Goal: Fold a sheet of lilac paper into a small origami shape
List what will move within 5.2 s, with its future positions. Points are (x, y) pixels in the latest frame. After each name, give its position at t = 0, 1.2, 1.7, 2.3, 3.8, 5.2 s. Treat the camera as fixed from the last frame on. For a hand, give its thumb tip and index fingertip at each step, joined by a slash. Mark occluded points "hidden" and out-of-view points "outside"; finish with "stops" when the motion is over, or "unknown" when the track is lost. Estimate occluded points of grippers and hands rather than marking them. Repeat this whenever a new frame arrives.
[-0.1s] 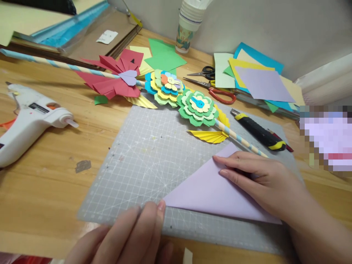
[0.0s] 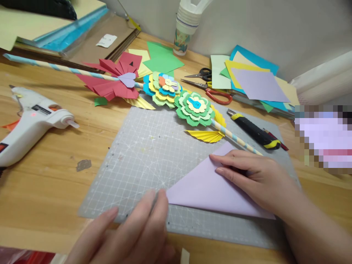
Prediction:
lilac origami paper sheet: (219, 186) (235, 192) (233, 188) (228, 187) (232, 185) (233, 188)
left hand: (170, 244)/(168, 214) (160, 237)/(167, 219) (158, 234)/(155, 225) (153, 228)/(153, 222) (163, 242)/(164, 207) (171, 221)/(179, 193)
right hand: (219, 167)/(208, 159) (179, 251)/(172, 217) (179, 245)/(179, 199) (272, 255)/(246, 218) (268, 249)/(251, 217) (243, 241)/(239, 208)

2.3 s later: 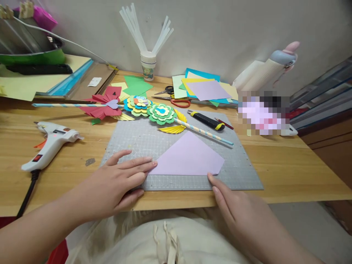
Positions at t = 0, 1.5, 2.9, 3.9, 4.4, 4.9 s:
lilac origami paper sheet: (187, 157) (188, 155) (188, 156) (191, 148) (193, 146) (184, 172)
left hand: (141, 189)/(141, 187) (148, 196)/(147, 177) (152, 184)/(154, 165) (167, 164)/(173, 160) (170, 206)/(170, 174) unknown
right hand: (217, 189)/(208, 178) (214, 186)/(199, 168) (199, 186)/(193, 166) (186, 171)/(176, 158) (194, 158)/(184, 152) (207, 174)/(188, 167)

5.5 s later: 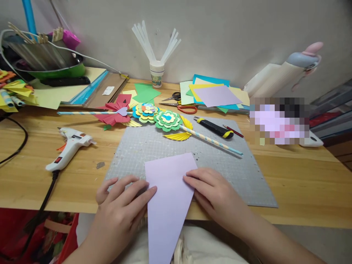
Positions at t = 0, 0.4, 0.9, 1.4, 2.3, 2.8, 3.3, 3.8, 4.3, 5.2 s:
lilac origami paper sheet: (169, 198) (170, 196) (170, 195) (160, 188) (155, 188) (154, 190) (152, 191) (157, 194) (159, 189) (148, 160)
left hand: (142, 197)/(156, 190) (146, 194)/(153, 188) (147, 198)/(155, 189) (138, 188)/(149, 178) (134, 203)/(149, 190) (130, 200)/(145, 192) (134, 193)/(143, 180) (134, 192)/(143, 184) (136, 186)/(143, 184) (138, 179)/(134, 187)
right hand: (195, 187)/(182, 180) (198, 179)/(192, 178) (198, 178)/(192, 178) (190, 185)/(172, 179) (165, 201)/(151, 182) (157, 206)/(142, 178) (157, 202)/(141, 177) (181, 187)/(167, 179) (186, 177)/(180, 175) (161, 161)/(170, 164)

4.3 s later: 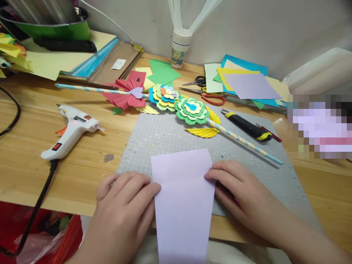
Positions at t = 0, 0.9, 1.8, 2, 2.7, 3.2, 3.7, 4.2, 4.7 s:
lilac origami paper sheet: (183, 198) (168, 158) stops
left hand: (155, 192)/(162, 189) (155, 180)/(149, 190) (153, 197)/(162, 186) (153, 196)/(162, 185) (153, 198)/(162, 186) (156, 199)/(162, 185) (155, 197)/(159, 183) (154, 199)/(160, 186) (156, 200)/(161, 186)
right hand: (215, 185)/(206, 181) (184, 161)/(195, 166) (183, 157)/(191, 164) stops

